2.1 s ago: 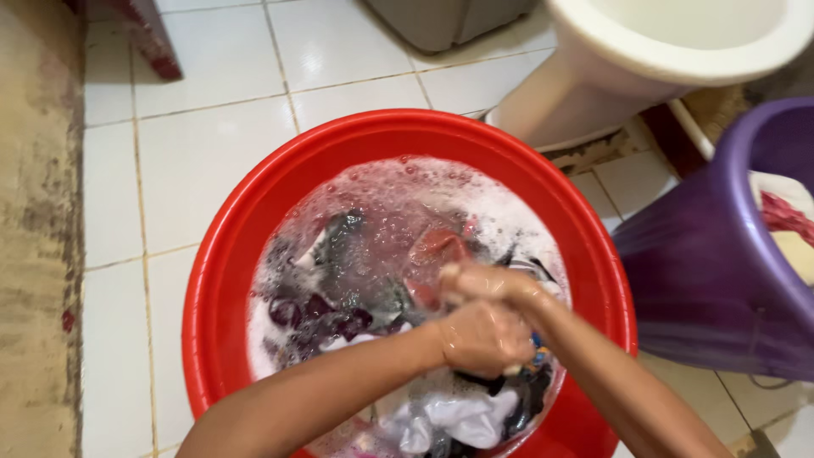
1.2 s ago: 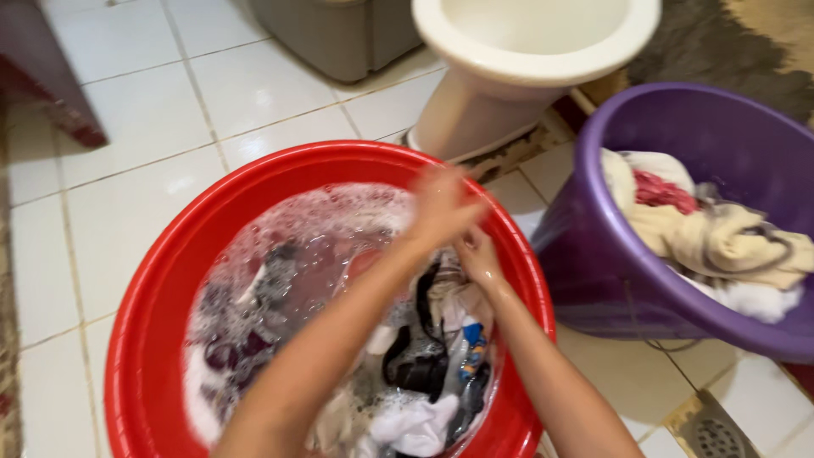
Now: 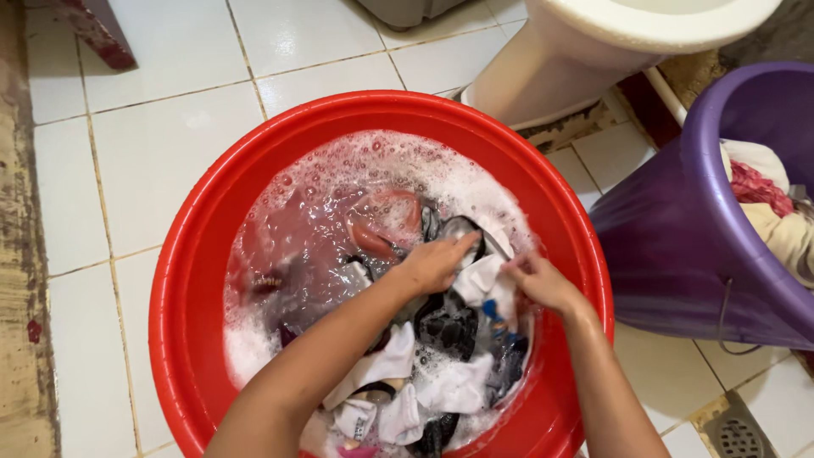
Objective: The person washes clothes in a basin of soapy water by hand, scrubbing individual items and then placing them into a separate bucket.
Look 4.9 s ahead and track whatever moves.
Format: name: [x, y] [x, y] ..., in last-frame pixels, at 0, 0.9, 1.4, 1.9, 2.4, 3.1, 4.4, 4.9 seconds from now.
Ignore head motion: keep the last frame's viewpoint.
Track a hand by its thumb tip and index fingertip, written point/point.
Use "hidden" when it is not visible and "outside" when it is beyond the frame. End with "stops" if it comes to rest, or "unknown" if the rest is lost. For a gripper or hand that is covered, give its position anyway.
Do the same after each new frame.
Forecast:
white top with dark-trimmed straps: [490, 277] [486, 240] [496, 125] [354, 211] [368, 210] [368, 210] [400, 236] [384, 228]
pink underwear: [385, 224] [398, 213] [384, 294] [386, 336] [413, 345] [405, 366] [397, 344] [397, 344]
white garment with yellow spots: hidden [428, 285] [428, 285] [428, 285] [452, 300] [459, 350] hidden [457, 325]
left hand: [455, 274]/[478, 228] [397, 282]/[396, 239] [424, 374]/[418, 367] [378, 275]/[326, 242] [413, 353]/[388, 356] [415, 381]/[404, 380] [365, 253]/[361, 226] [301, 216]/[297, 211]
right hand: [507, 269]/[511, 273] [512, 220]/[524, 212] [543, 102]/[543, 87] [413, 214]/[413, 181] [461, 282]/[464, 262] [475, 356]/[481, 351] [399, 247]/[404, 246] [476, 203]/[481, 202]

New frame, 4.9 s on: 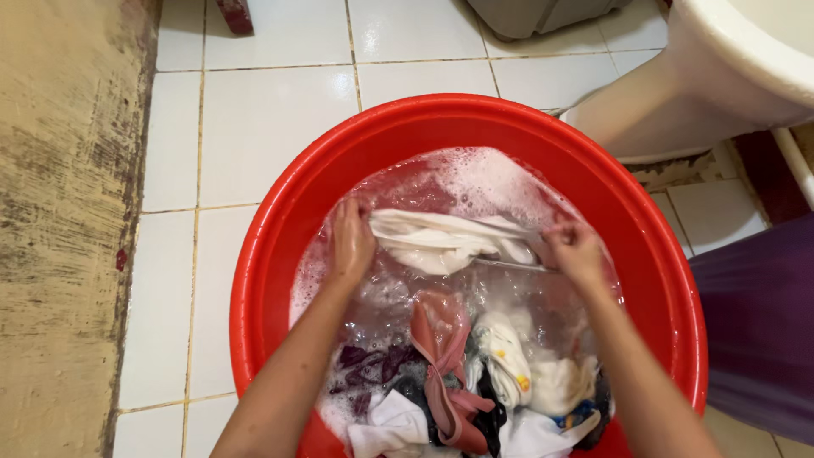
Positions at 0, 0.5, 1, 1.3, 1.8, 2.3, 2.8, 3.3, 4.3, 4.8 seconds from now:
white top with dark-trimmed straps: [445, 239] [461, 245] [466, 235] [465, 227] [461, 228] [453, 226] [434, 226] [437, 247] [430, 232] [422, 213]
left hand: [365, 212]/[362, 207] [423, 243]/[423, 240] [390, 213]/[423, 214] [372, 180]/[398, 182] [384, 174]/[411, 184] [382, 215]/[381, 234] [382, 228]/[401, 217] [384, 258]/[390, 244] [377, 206]/[393, 204] [389, 170]/[399, 165]
right hand: [545, 230]/[550, 230] [481, 260]/[506, 215] [539, 214]/[517, 217] [548, 195]/[520, 196] [549, 196]/[520, 195] [521, 225]/[537, 212] [491, 214]/[486, 218] [500, 230]/[499, 229] [510, 177]/[521, 194] [471, 211]/[442, 209]

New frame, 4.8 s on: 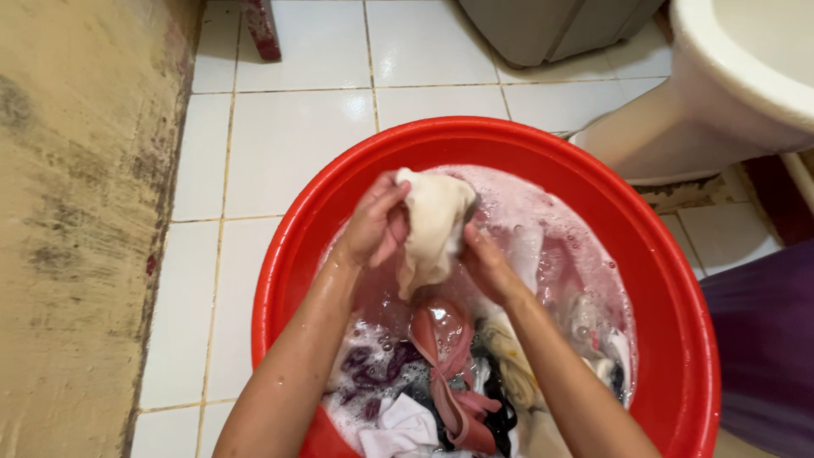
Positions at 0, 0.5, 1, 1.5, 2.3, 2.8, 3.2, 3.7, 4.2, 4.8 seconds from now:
white top with dark-trimmed straps: [432, 226] [468, 198] [472, 223] [471, 226] [479, 133] [455, 245] [443, 261] [430, 245] [441, 243] [431, 249]
left hand: [403, 185]/[412, 181] [418, 223]/[391, 154] [400, 263]/[400, 242] [411, 253]/[406, 233] [327, 131]/[350, 109] [423, 237]/[390, 210] [424, 250]/[409, 242] [376, 218]/[415, 222] [424, 219]/[427, 230] [421, 281]/[403, 242]
right hand: [478, 225]/[451, 224] [524, 145]/[531, 140] [480, 245]/[499, 238] [519, 259]/[529, 250] [628, 136]/[620, 112] [491, 243]/[511, 213] [453, 297]/[467, 268] [439, 246]/[443, 225] [446, 204]/[446, 213] [458, 268]/[474, 254]

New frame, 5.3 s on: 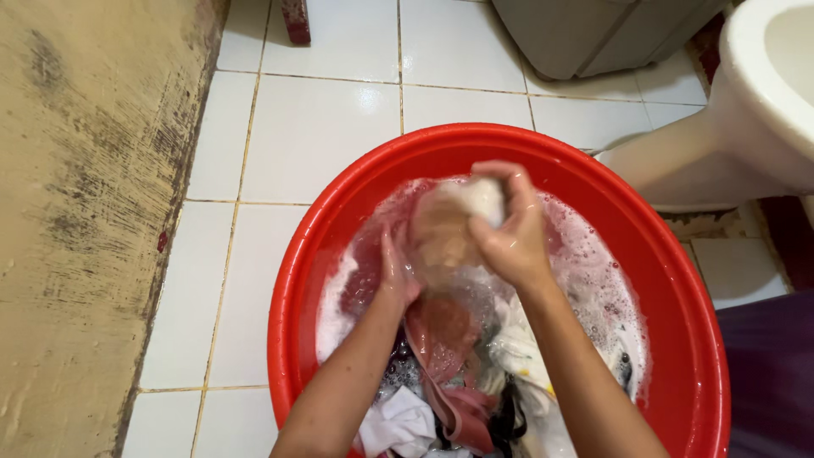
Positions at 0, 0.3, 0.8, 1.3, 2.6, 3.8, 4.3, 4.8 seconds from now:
white top with dark-trimmed straps: [455, 223] [426, 233] [445, 234] [446, 279] [459, 237] [544, 262] [595, 222] [657, 306]
left hand: [384, 226]/[421, 220] [403, 221]/[440, 213] [429, 219]/[402, 199] [437, 287]/[414, 262] [442, 247]/[425, 206] [530, 293]/[531, 227] [569, 212]/[566, 181] [672, 360]/[658, 360]
right hand: [474, 228]/[473, 189] [402, 265]/[440, 213] [478, 227]/[474, 228] [472, 291]/[477, 266] [493, 250]/[512, 241] [599, 279]/[555, 242] [663, 198]/[632, 186] [606, 281]/[589, 277]

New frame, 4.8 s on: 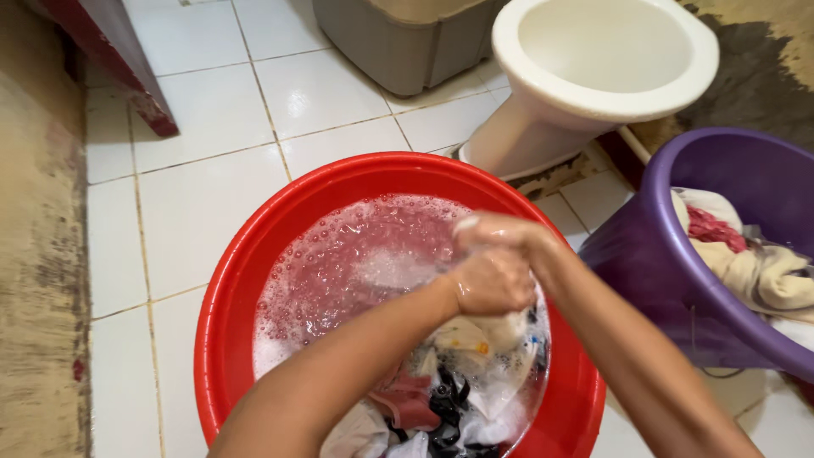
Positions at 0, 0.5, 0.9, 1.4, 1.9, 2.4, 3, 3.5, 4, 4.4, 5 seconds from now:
white top with dark-trimmed straps: [493, 254] [665, 193] [731, 231] stops
beige garment with red heart print: hidden hidden hidden hidden [462, 264] [426, 217] [368, 280] [339, 267] stops
pink underwear: [407, 397] [407, 397] [407, 397] [407, 397] [392, 443] [390, 405] stops
left hand: [522, 291]/[515, 295] [620, 153]/[631, 142] [669, 152]/[671, 152] [400, 281]/[379, 256] [412, 393]/[412, 378] [369, 307]/[339, 282] [380, 311]/[360, 304] [404, 284]/[409, 273] [413, 271]/[418, 273] [427, 271]/[444, 283] [471, 280]/[485, 291]
right hand: [459, 249]/[451, 250] [529, 226]/[498, 231] [507, 239]/[474, 244] [433, 273]/[439, 249] [458, 284]/[465, 265] [445, 178]/[423, 182] [400, 276]/[375, 265] [417, 288]/[417, 283] [430, 283]/[423, 255] [485, 282]/[490, 279] [670, 421]/[687, 437]

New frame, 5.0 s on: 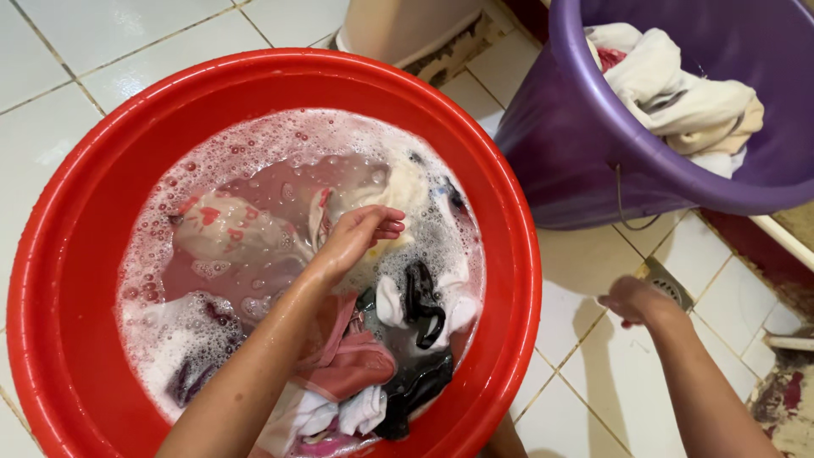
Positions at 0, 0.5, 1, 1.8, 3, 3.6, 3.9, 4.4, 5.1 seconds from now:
beige garment with red heart print: [232, 229] [232, 229] [242, 214] [301, 202] [249, 180] [225, 175] [225, 175] [225, 175] [250, 169]
pink underwear: [343, 354] [343, 354] [343, 354] [343, 354] [343, 354] [351, 368] [347, 376] [327, 353] [327, 353]
white garment with yellow spots: [385, 242] [385, 242] [385, 242] [385, 242] [385, 242] [397, 284] [398, 285] [377, 274] [377, 274]
left hand: [380, 209]/[400, 217] [356, 219]/[367, 220] [301, 255]/[306, 247] [288, 213]/[298, 215] [269, 285]/[238, 258] [345, 365]/[343, 337] [354, 363]/[347, 348] [330, 244]/[302, 194] [320, 242]/[291, 242]
right hand: [598, 295]/[613, 305] [554, 246]/[533, 238] [299, 216]/[288, 196] [319, 202]/[314, 188] [341, 192]/[329, 181] [407, 266]/[414, 248] [408, 285]/[420, 285] [342, 240]/[339, 216] [349, 155]/[335, 163]

